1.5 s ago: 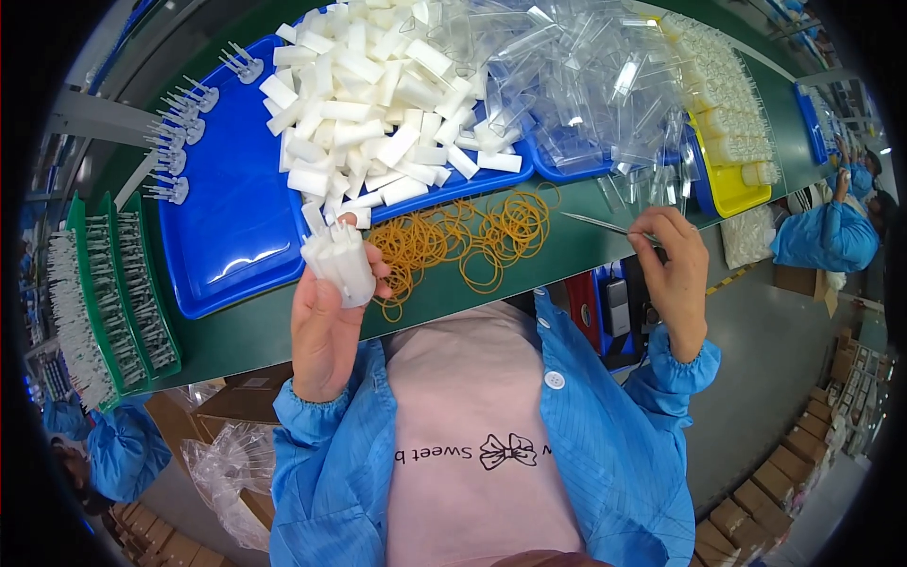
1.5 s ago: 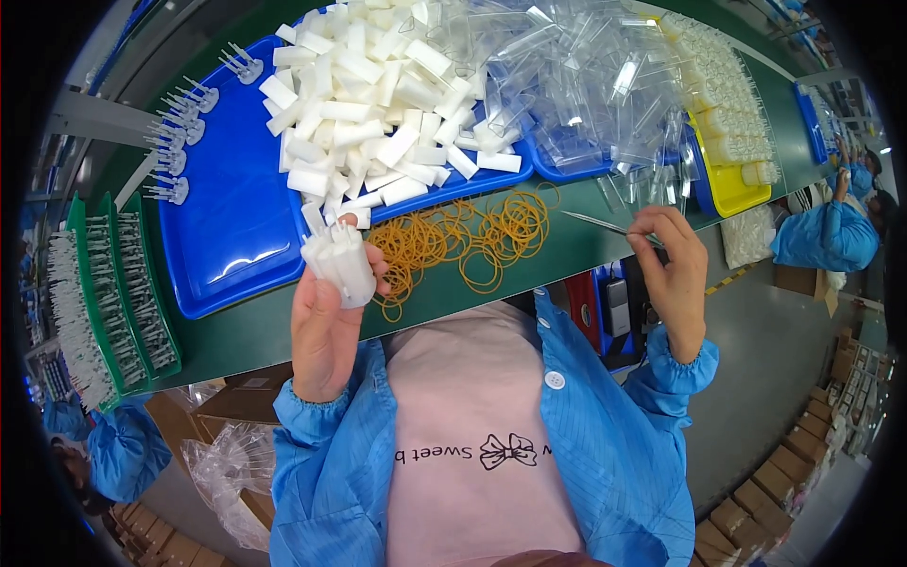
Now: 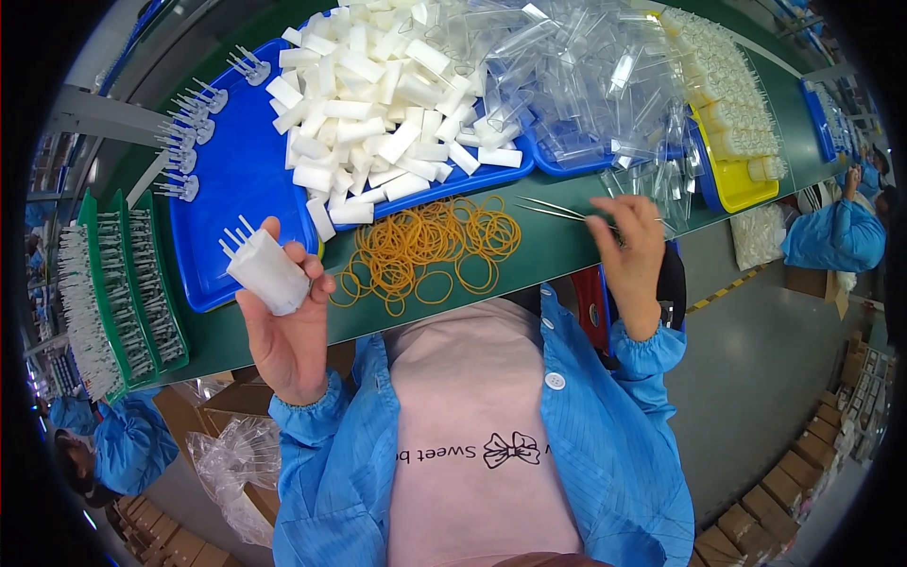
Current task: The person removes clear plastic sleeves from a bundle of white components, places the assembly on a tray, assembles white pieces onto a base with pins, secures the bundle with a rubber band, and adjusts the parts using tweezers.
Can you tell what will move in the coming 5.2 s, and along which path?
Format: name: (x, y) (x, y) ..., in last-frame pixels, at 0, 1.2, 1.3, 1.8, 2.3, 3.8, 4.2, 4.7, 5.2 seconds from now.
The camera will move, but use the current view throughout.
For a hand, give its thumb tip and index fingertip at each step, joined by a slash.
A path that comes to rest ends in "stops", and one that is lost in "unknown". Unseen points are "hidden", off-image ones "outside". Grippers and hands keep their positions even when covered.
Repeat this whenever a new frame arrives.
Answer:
pinned base with white pieces: (268, 272) (431, 273) (432, 274) (425, 280) (418, 288) (443, 250) (443, 257) (451, 276) (433, 252)
clear plastic sleeve: hidden (501, 265) (501, 268) (490, 269) (479, 270) (486, 250) (484, 263) (469, 295) (448, 267)
left hand: (229, 295)/(269, 224) (434, 308)/(430, 234) (430, 303)/(431, 235) (450, 302)/(434, 244) (446, 309)/(426, 270) (426, 283)/(405, 231) (420, 290)/(405, 243) (431, 315)/(413, 262) (406, 285)/(397, 241)
right hand: (596, 218)/(601, 208) (525, 264)/(527, 245) (521, 265)/(524, 246) (505, 266)/(507, 247) (497, 257)/(492, 247) (508, 244)/(508, 225) (513, 254)/(522, 242) (501, 292)/(512, 279) (578, 227)/(577, 195)

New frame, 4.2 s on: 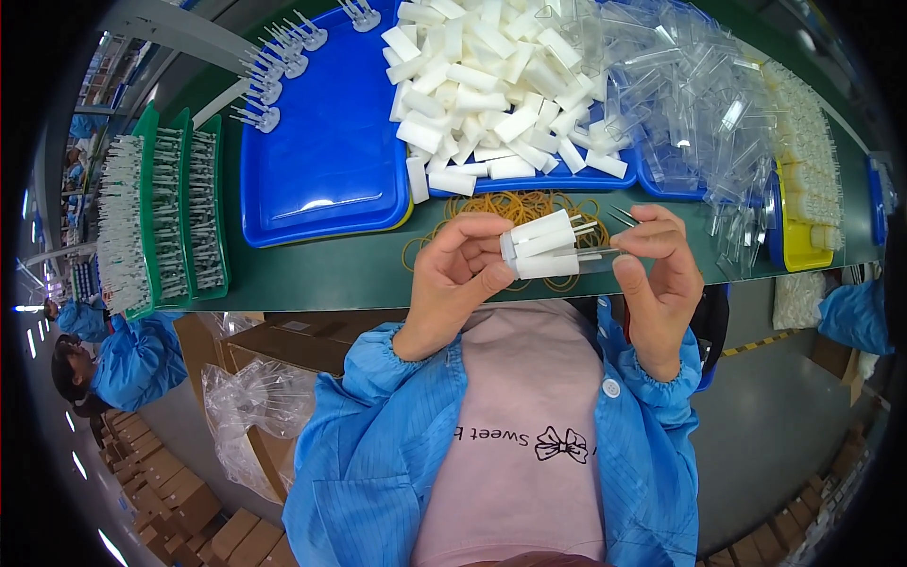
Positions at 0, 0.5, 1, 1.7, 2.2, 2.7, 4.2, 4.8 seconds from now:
pinned base with white pieces: (541, 247) (550, 268) (532, 239) (522, 233) (556, 261) (567, 269) (563, 256) (574, 278)
clear plastic sleeve: (581, 262) (563, 290) (543, 257) (530, 251) hidden hidden hidden hidden
clear plastic sleeve: hidden hidden hidden hidden (682, 270) (639, 261) (622, 271) (582, 283)
left hand: (512, 273)/(505, 224) (522, 301)/(514, 245) (499, 265)/(497, 220) (477, 250)/(484, 213) (525, 296)/(514, 223) (536, 310)/(536, 244) (543, 306)/(529, 224) (552, 317)/(547, 256)
right hand: (610, 260)/(622, 252) (593, 294)/(609, 284) (672, 251)/(677, 221) (723, 277)/(732, 261) (692, 276)/(710, 251) (650, 258)/(667, 229) (634, 278)/(650, 259) (601, 299)/(615, 281)

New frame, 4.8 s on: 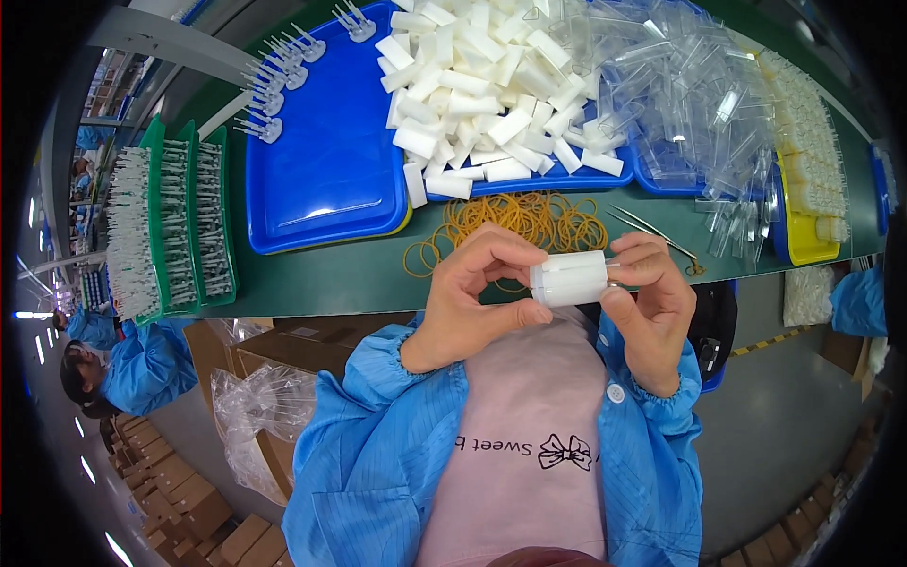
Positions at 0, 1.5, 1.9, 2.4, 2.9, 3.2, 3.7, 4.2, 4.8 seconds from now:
pinned base with white pieces: (570, 279) (555, 255) (568, 264) (565, 269) (558, 276) (556, 275) (566, 273) (558, 249) (554, 246)
clear plastic sleeve: hidden hidden (687, 275) (637, 271) (618, 268) (609, 269) (609, 255) (577, 250) (600, 259)
left hand: (549, 318)/(543, 257) (528, 285)/(521, 230) (540, 300)/(534, 241) (545, 314)/(541, 251) (544, 320)/(557, 269) (546, 320)/(553, 257) (550, 315)/(558, 255) (536, 283)/(526, 222) (530, 281)/(521, 225)
right hand: (597, 299)/(611, 281) (718, 254)/(731, 249) (703, 281)/(699, 253) (649, 271)/(661, 239) (637, 260)/(643, 237) (628, 269)/(640, 240) (618, 255)/(629, 227) (607, 263)/(604, 224) (625, 268)/(636, 238)

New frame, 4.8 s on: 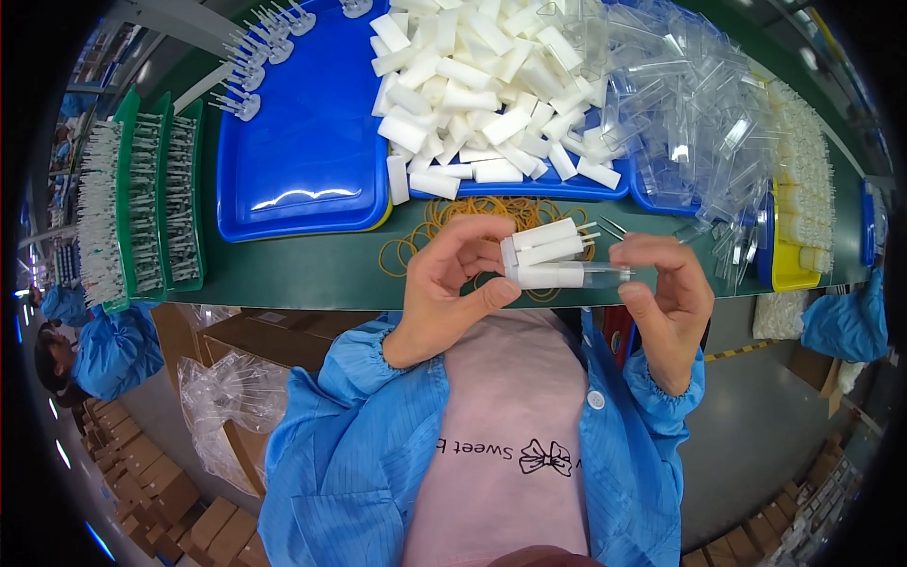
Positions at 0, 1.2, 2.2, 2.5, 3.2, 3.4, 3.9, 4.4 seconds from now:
pinned base with white pieces: (544, 257) (560, 276) (537, 256) (568, 286) (569, 288) (570, 288) (567, 298) (564, 292)
clear plastic sleeve: (592, 275) (569, 297) hidden hidden hidden hidden hidden hidden
clear plastic sleeve: hidden hidden (688, 246) (668, 282) (645, 284) (638, 288) (634, 296) (625, 296)
left hand: (517, 291)/(511, 231) (523, 305)/(525, 246) (501, 276)/(501, 227) (527, 307)/(534, 250) (537, 321)/(554, 259) (539, 319)/(552, 261) (536, 332)/(562, 279) (528, 322)/(551, 264)
right hand: (618, 287)/(632, 257) (588, 315)/(602, 299) (680, 262)/(697, 242) (674, 299)/(710, 255) (664, 303)/(678, 269) (664, 312)/(677, 276) (651, 320)/(663, 282) (644, 315)/(648, 279)

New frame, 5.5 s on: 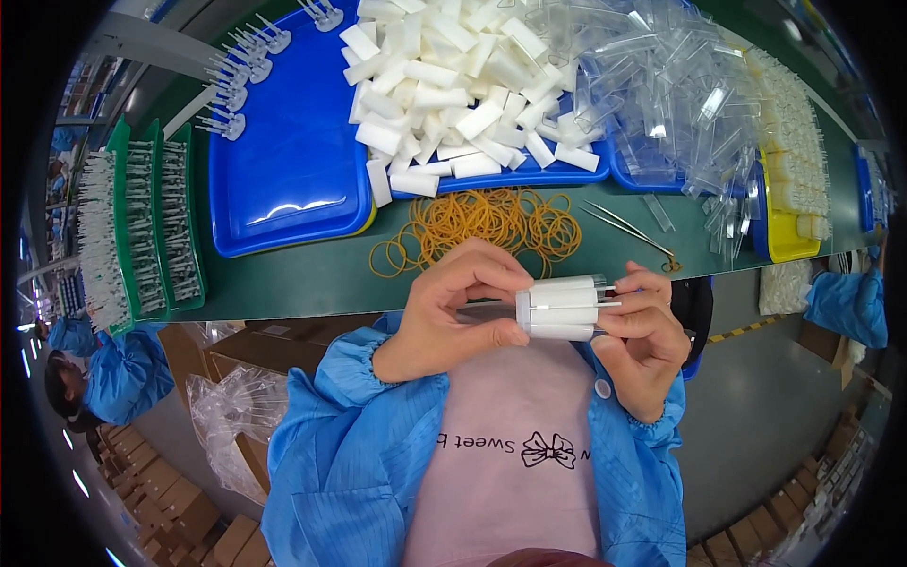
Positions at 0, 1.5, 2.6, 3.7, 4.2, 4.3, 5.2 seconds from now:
pinned base with white pieces: (558, 309) hidden (556, 293) (553, 308) (542, 310) (538, 315) (472, 263)
clear plastic sleeve: hidden (650, 274) (607, 291) hidden hidden hidden hidden
orange rubber band: (670, 265) (670, 265) (670, 265) (670, 265) (670, 265) (670, 265) (707, 251)
right hand: (588, 341)/(599, 326) (662, 290)/(683, 242) (625, 312)/(639, 270) (536, 332)/(567, 241) (527, 353)/(546, 292) (525, 356)/(540, 305) (705, 255)/(708, 258)

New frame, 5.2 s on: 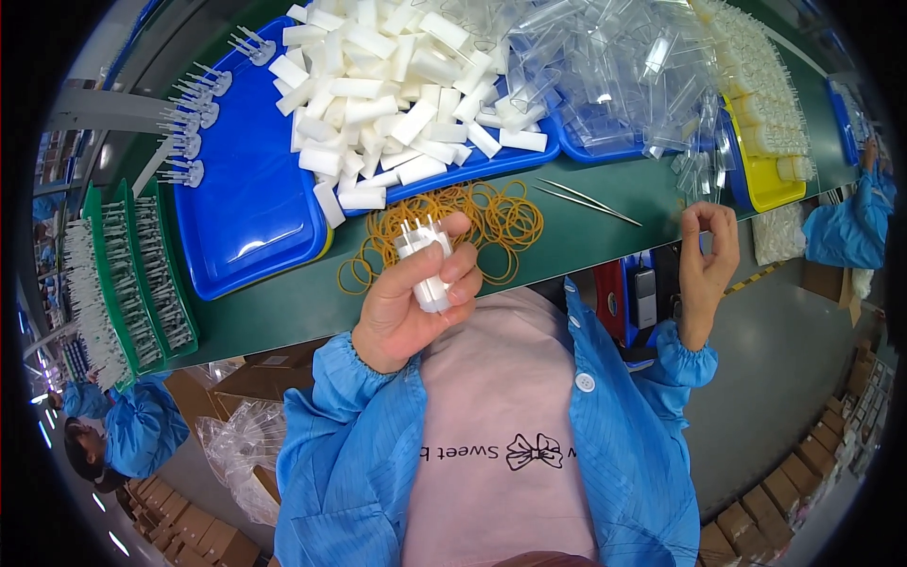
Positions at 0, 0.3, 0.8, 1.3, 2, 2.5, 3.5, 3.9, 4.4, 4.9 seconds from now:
pinned base with white pieces: (428, 266) (459, 275) (461, 298) (467, 267) (507, 270) (421, 281) (491, 253) (503, 270) (509, 273) (427, 253)
orange rubber band: (683, 211) (538, 275) (531, 300) (529, 275) (508, 302) (492, 321) (479, 248) (496, 270) (502, 263) (431, 274)
left hand: (426, 247)/(461, 219) (511, 301)/(502, 256) (490, 330)/(485, 273) (480, 276)/(489, 228) (532, 303)/(529, 196) (421, 281)/(449, 238) (497, 302)/(454, 185) (503, 333)/(446, 200) (508, 308)/(516, 260) (400, 259)/(439, 188)
right hand: (683, 216)/(686, 218) (557, 269)/(563, 265) (608, 260)/(594, 273) (617, 241)/(606, 256) (503, 354)/(493, 347) (590, 380)/(584, 360) (505, 310)/(516, 226) (529, 334)/(532, 187) (536, 337)/(543, 197) (608, 215)/(612, 197)

